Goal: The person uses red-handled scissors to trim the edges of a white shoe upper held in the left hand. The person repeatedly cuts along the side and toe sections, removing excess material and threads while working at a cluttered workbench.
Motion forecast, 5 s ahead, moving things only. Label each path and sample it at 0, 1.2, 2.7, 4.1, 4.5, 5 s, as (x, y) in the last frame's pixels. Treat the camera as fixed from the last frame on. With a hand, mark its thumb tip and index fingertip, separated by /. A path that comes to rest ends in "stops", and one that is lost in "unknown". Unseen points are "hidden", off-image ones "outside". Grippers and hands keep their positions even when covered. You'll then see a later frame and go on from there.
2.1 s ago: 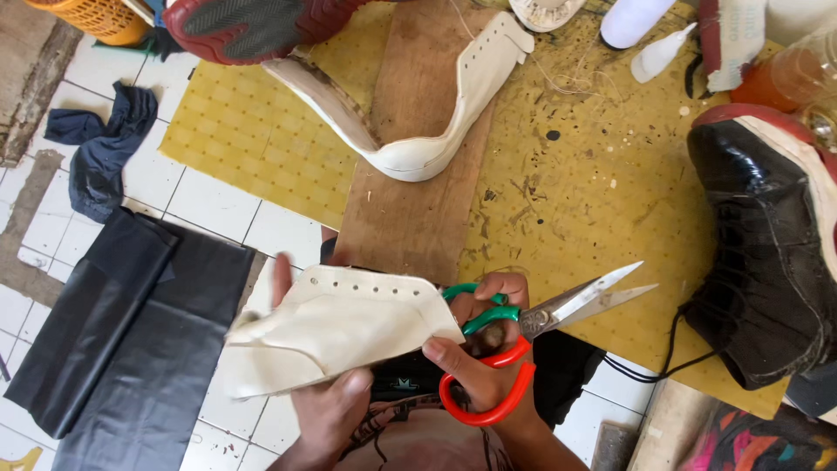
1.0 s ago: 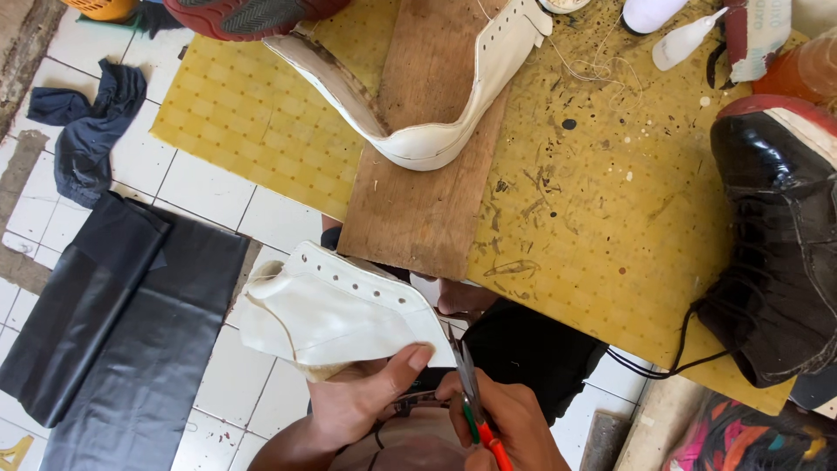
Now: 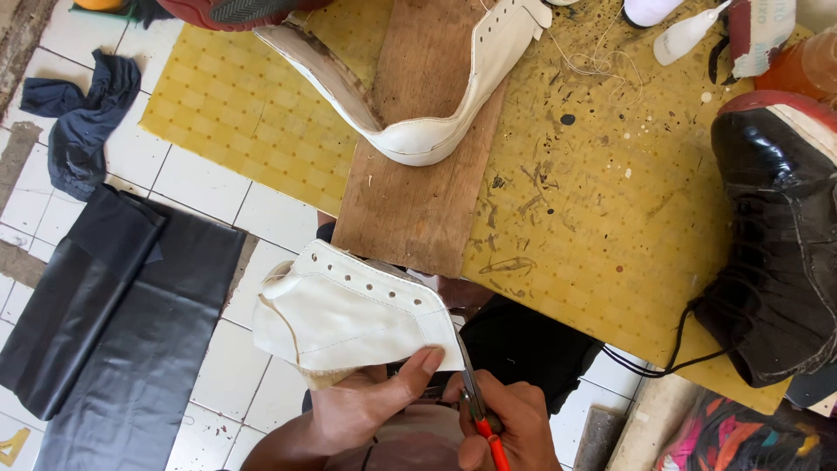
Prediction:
red and green handled scissors: (476, 403) (479, 407) (482, 405) (492, 398) (499, 376) (458, 410)
white leather shoe upper: (351, 315) (355, 322) (361, 330) (358, 331) (367, 320) (336, 325)
left hand: (433, 360)/(421, 344) (439, 366)/(432, 341) (447, 374)/(409, 291) (443, 384)/(413, 294) (416, 370)/(401, 318) (406, 365)/(392, 351)
right hand: (473, 461)/(450, 413) (482, 468)/(443, 410) (486, 461)/(444, 409) (508, 447)/(464, 416) (449, 384)/(454, 370) (467, 460)/(407, 398)

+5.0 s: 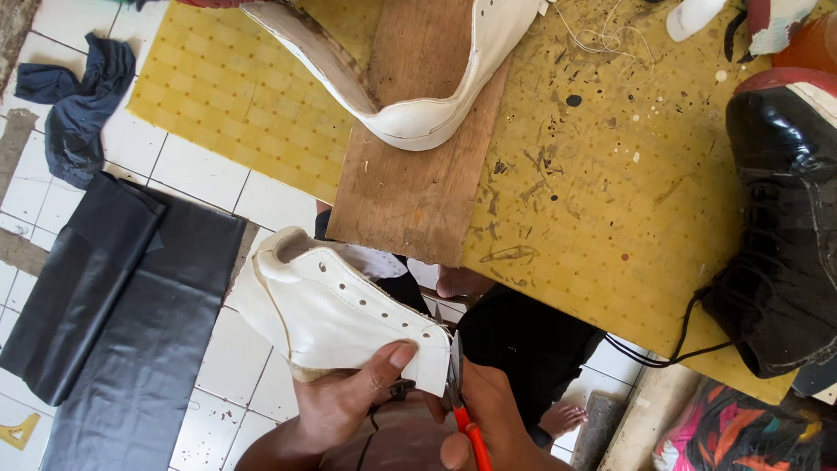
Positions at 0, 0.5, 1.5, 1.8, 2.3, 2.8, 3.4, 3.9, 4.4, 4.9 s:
white leather shoe upper: (335, 314) (333, 314) (335, 311) (336, 311) (335, 312) (336, 311) (336, 310) (320, 315) (314, 317) (308, 318)
left hand: (406, 355)/(391, 341) (404, 358)/(386, 342) (411, 367)/(386, 331) (412, 368)/(382, 323) (409, 372)/(380, 322) (411, 374)/(385, 326) (413, 372)/(382, 324) (398, 376)/(356, 291) (406, 383)/(390, 339) (398, 392)/(372, 326)
right hand: (466, 456)/(406, 389) (464, 453)/(408, 379) (481, 456)/(433, 424) (475, 455)/(421, 393) (477, 463)/(440, 418) (473, 460)/(442, 414) (481, 452)/(442, 410) (422, 469)/(450, 368) (417, 470)/(453, 361) outside/(450, 374)

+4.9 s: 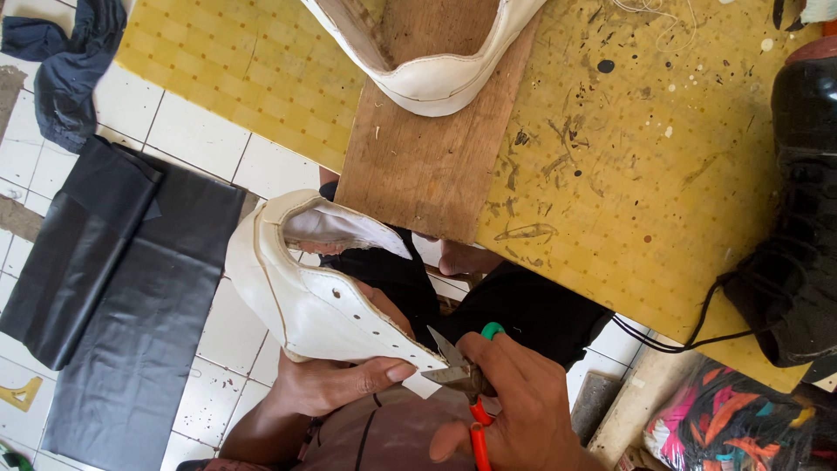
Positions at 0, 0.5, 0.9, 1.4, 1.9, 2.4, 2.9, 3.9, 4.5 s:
white leather shoe upper: (314, 296) (312, 297) (323, 299) (340, 293) (338, 292) (339, 292) (339, 291) (349, 297) (357, 301)
left hand: (408, 375)/(382, 306) (410, 375)/(403, 346) (403, 377)/(381, 298) (412, 363)/(383, 301) (413, 363)/(386, 303) (416, 363)/(392, 306) (417, 348)/(393, 300) (430, 357)/(400, 293) (423, 342)/(394, 261)
right hand: (432, 462)/(460, 355) (436, 459)/(460, 367) (452, 466)/(455, 375) (486, 459)/(487, 410) (490, 454)/(453, 394) (483, 441)/(458, 394) (472, 429)/(446, 384) (483, 445)/(473, 404) (480, 444)/(470, 400)

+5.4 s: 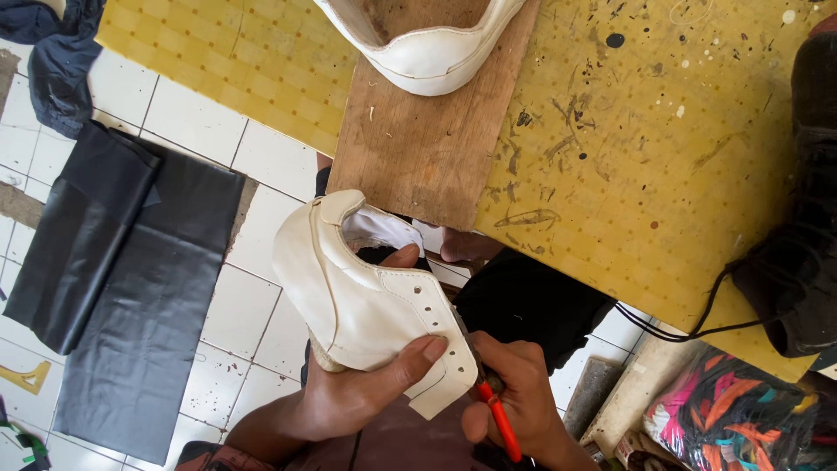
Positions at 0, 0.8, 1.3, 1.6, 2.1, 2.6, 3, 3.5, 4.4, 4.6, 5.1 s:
red and green handled scissors: (481, 382) (483, 382) (537, 343) (538, 292) (490, 366) (487, 382) (491, 387) (492, 393) (476, 291) (488, 268) (457, 299)
white leather shoe upper: (366, 298) (370, 301) (376, 300) (390, 309) (345, 292) (336, 298) (329, 295) (325, 298) (299, 320) (346, 352) (413, 353)
left hand: (436, 348)/(401, 258) (443, 353)/(412, 261) (447, 351)/(416, 259) (447, 362)/(425, 269) (423, 345)/(335, 234) (423, 350)/(350, 257) (412, 357)/(319, 239) (414, 358)/(328, 245) (329, 383)/(326, 370) (391, 299)/(414, 331) (419, 399)/(452, 387)
right hand: (476, 433)/(464, 381) (474, 428)/(458, 375) (488, 374)/(492, 327) (468, 335)/(482, 286) (505, 415)/(447, 377) (485, 434)/(473, 398) (492, 441)/(448, 380) (509, 458)/(461, 396) (430, 298)/(468, 230) (450, 285)/(439, 237) (441, 355)/(396, 309)

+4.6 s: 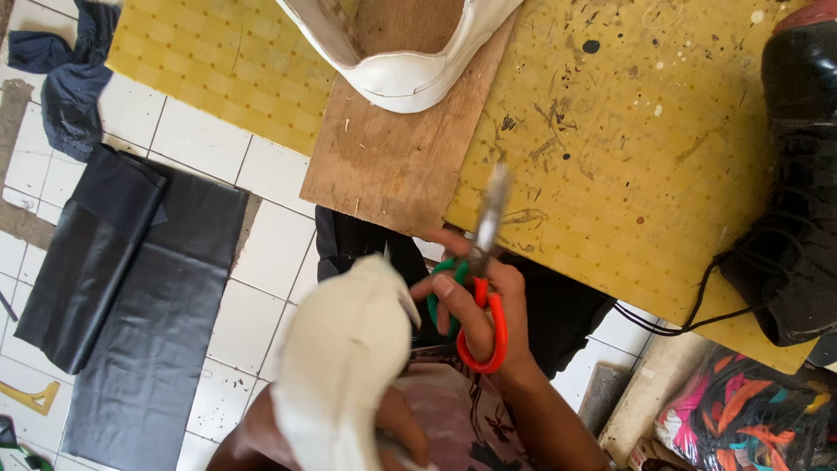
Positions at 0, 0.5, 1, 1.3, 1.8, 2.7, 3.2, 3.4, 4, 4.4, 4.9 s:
red and green handled scissors: (476, 268) (447, 299) (489, 412) (473, 454) (496, 400) (500, 421) (500, 417) (502, 415) (506, 420) stops
white leather shoe upper: (343, 356) (410, 356) (395, 315) (406, 317) (399, 312) (410, 310) (408, 312) (409, 312) (417, 307) (422, 316) (434, 322)
left hand: (385, 303)/(409, 334) (418, 403)/(451, 391) (401, 369)/(378, 296) (442, 375)/(439, 333) (463, 401)/(456, 353) (474, 381)/(462, 324) (475, 374)/(463, 337) (474, 369)/(466, 310) (472, 372)/(462, 293) (482, 375)/(470, 323) (490, 380)/(484, 340)
right hand: (440, 285)/(429, 241) (432, 353)/(391, 312) (419, 426)/(441, 396) (429, 431)/(443, 420) (445, 398)/(464, 384) outside/(473, 421) outside/(493, 438) (499, 466)/(495, 435) outside/(473, 421) outside/(467, 398) (514, 468)/(469, 398)

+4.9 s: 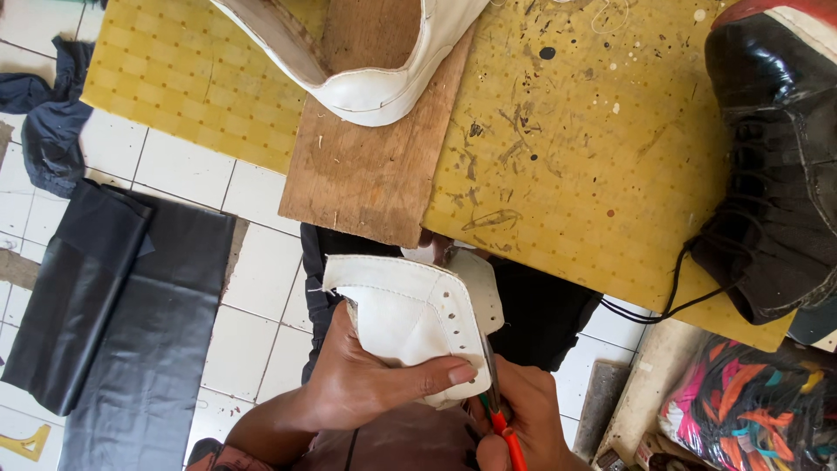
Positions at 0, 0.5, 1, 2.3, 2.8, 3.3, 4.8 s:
white leather shoe upper: (413, 322) (416, 322) (417, 321) (428, 326) (425, 325) (437, 331) (444, 338)
left hand: (471, 374)/(463, 335) (473, 373)/(462, 337) (464, 371)/(456, 309) (470, 367)/(463, 335) (469, 363)/(461, 338) (475, 377)/(468, 347) (460, 356)/(459, 332)
right hand: (496, 455)/(456, 397) (491, 452)/(475, 415) (493, 450)/(472, 402) (500, 452)/(461, 383) (491, 443)/(490, 403) (500, 443)/(468, 386) (494, 443)/(462, 390)

